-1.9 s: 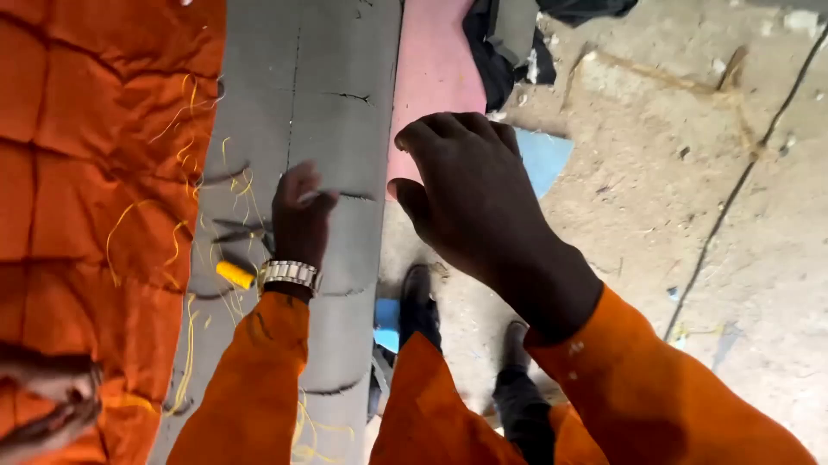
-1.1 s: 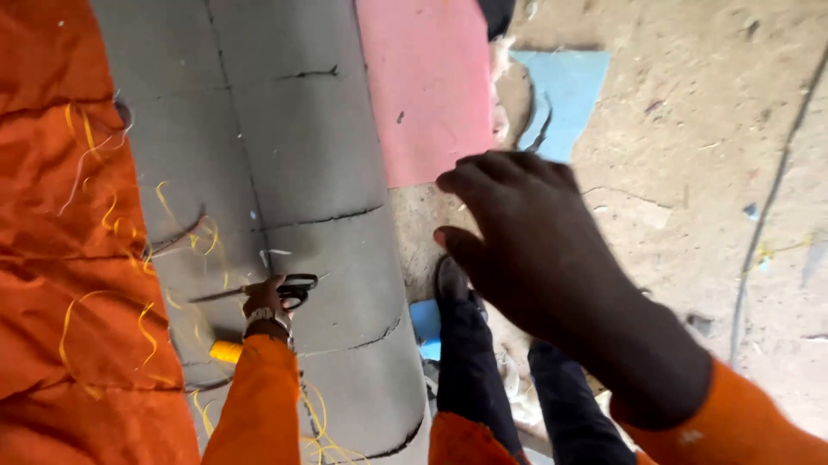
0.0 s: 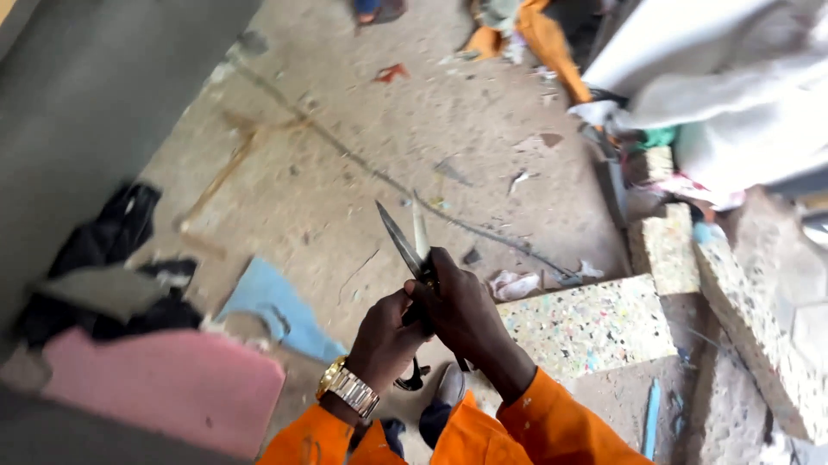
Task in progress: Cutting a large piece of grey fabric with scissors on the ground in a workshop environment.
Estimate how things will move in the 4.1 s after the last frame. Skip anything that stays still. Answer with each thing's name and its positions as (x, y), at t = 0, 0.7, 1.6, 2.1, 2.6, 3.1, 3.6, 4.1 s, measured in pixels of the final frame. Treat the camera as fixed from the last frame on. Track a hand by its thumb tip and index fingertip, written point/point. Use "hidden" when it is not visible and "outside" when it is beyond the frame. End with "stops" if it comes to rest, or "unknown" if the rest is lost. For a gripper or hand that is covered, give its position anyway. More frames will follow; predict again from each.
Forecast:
large black-handled scissors: (424, 278) outside outside outside outside outside hidden hidden
left hand: (436, 323)/(417, 331) outside outside outside outside outside unknown
right hand: (411, 284)/(433, 286) outside outside outside outside outside unknown

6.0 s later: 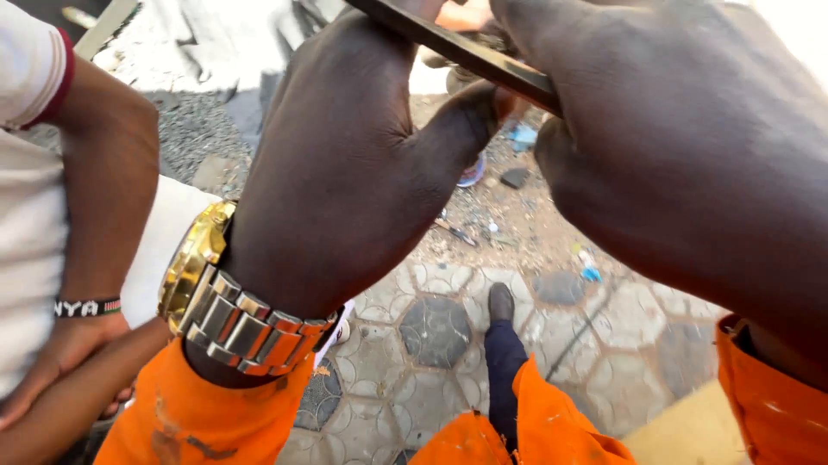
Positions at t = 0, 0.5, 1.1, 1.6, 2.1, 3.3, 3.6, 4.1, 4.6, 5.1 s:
left hand: (512, 104)/(506, 69) (505, 203)/(510, 164) outside outside outside outside outside outside outside outside

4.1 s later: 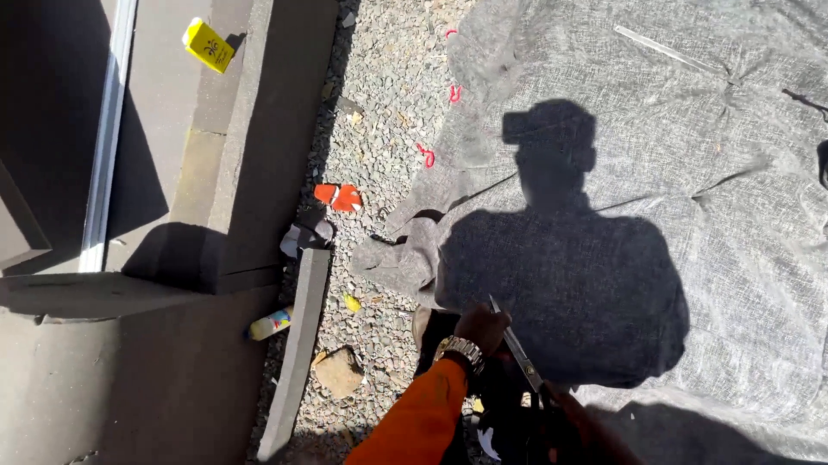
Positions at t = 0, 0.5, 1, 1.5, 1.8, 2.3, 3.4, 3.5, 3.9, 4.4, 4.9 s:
large black-handled scissors: (530, 375) (534, 329) (573, 314) (572, 308) (568, 307) (571, 311) (574, 304) (581, 304) (566, 323) (578, 321) (565, 304)
large grey fabric: (634, 194) (634, 194) (615, 216) (589, 226) (590, 226) (591, 234) stops
left hand: (512, 320)/(496, 319) (517, 302)/(513, 317) (528, 311)/(518, 320) (532, 295)/(539, 321) (529, 301)/(540, 314) (531, 309)/(537, 317) (520, 308)/(532, 313) (509, 300)/(521, 307) (526, 299)/(532, 298) (532, 298)/(544, 311) (514, 296)/(505, 312)
right hand: (549, 453)/(538, 392) (547, 351)/(543, 316) (575, 322)/(582, 327) (578, 314)/(577, 307) (570, 311)/(576, 311) (573, 315)/(579, 316) (572, 312)/(584, 310) (565, 302)/(578, 308) (535, 300)/(552, 334) (565, 323)/(571, 333) (563, 302)/(562, 307)

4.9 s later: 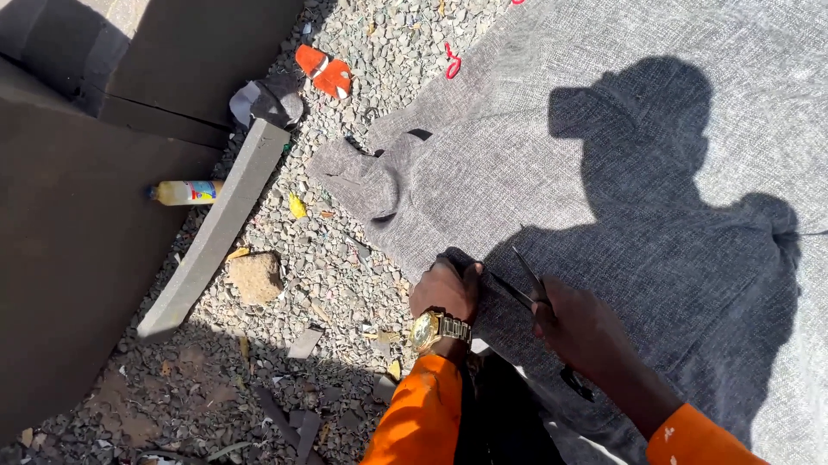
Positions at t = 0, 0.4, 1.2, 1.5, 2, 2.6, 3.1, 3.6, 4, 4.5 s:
large black-handled scissors: (542, 306) (543, 344) (520, 300) (514, 297) (503, 305) (488, 294) (505, 274) (498, 302) (482, 291) (494, 295)
large grey fabric: (634, 220) (623, 212) (592, 208) (590, 209) (590, 210) (583, 208) (586, 209) (585, 195) (568, 192) (577, 185)
left hand: (480, 268)/(458, 284) (465, 273)/(465, 276) (465, 265)/(469, 279) (465, 273)/(470, 280) (461, 276)/(464, 288) stops
right hand: (540, 303)/(535, 307) (520, 311)/(522, 319) (516, 303)/(521, 309) (514, 303)/(518, 306) (502, 312)/(498, 304) (491, 301)/(481, 297) (492, 279)/(491, 304) (498, 307)/(494, 314) (484, 300)/(479, 291) (483, 299)/(485, 312)

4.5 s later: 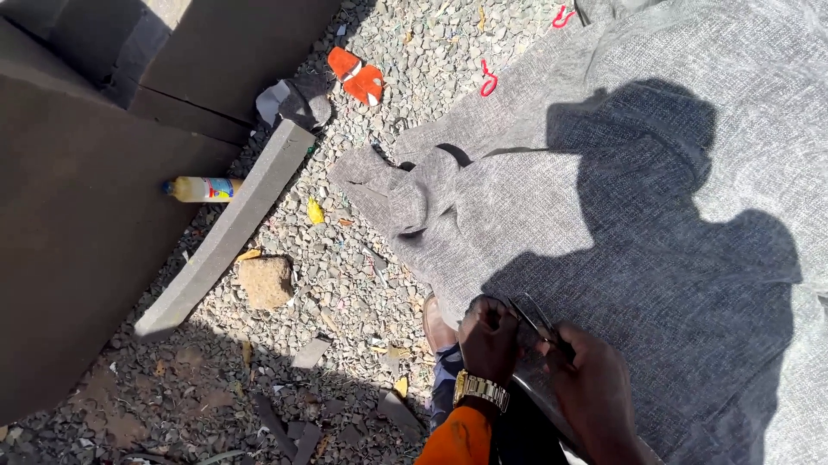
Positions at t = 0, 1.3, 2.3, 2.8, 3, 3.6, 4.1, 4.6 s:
large black-handled scissors: (551, 341) (523, 338) (529, 327) (607, 320) (609, 340) (591, 339) (592, 319) (575, 377)
large grey fabric: (640, 232) (624, 233) (616, 232) (630, 229) (631, 226) (634, 229) (628, 228) (629, 235)
left hand: (504, 313)/(505, 321) (501, 310)/(502, 328) (501, 311)/(506, 325) (515, 292)/(509, 318) (509, 298)/(512, 313) (501, 310)/(508, 312) (502, 298)/(490, 296) (496, 305)/(498, 312)
right hand: (539, 344)/(539, 358) (523, 365)/(516, 321) (523, 344)/(512, 306) (632, 314)/(594, 290) (614, 350)/(604, 325) (603, 414)/(609, 392) (625, 384)/(589, 361) (628, 447)/(586, 386)

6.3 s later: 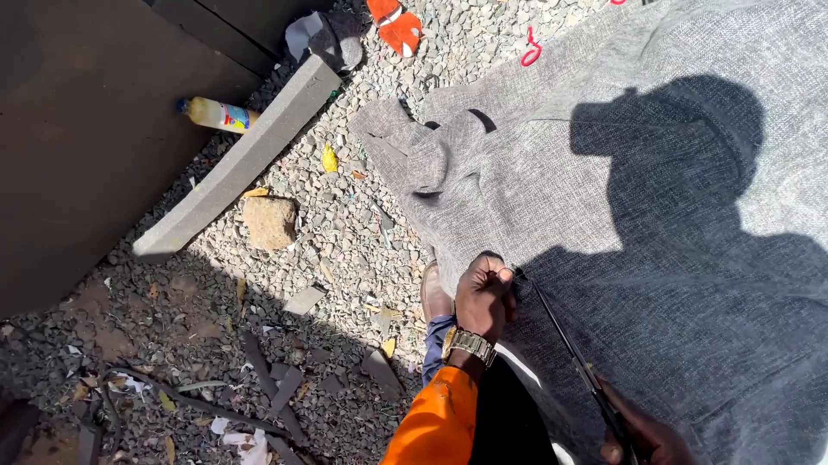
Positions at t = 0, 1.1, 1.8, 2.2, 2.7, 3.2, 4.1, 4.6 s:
large black-handled scissors: hidden (573, 364) (559, 347) (565, 337) (560, 334) (561, 343) (559, 337) (555, 331)
large grey fabric: (647, 213) (642, 214) (639, 213) (636, 210) (628, 205) (617, 202) (638, 202) (634, 204)
left hand: (510, 276)/(510, 280) (509, 274)/(507, 280) (509, 272)/(508, 278) (519, 267)/(505, 272) (514, 268)/(510, 263) (510, 270)/(511, 286) (507, 268)/(502, 293) (506, 268)/(499, 295)

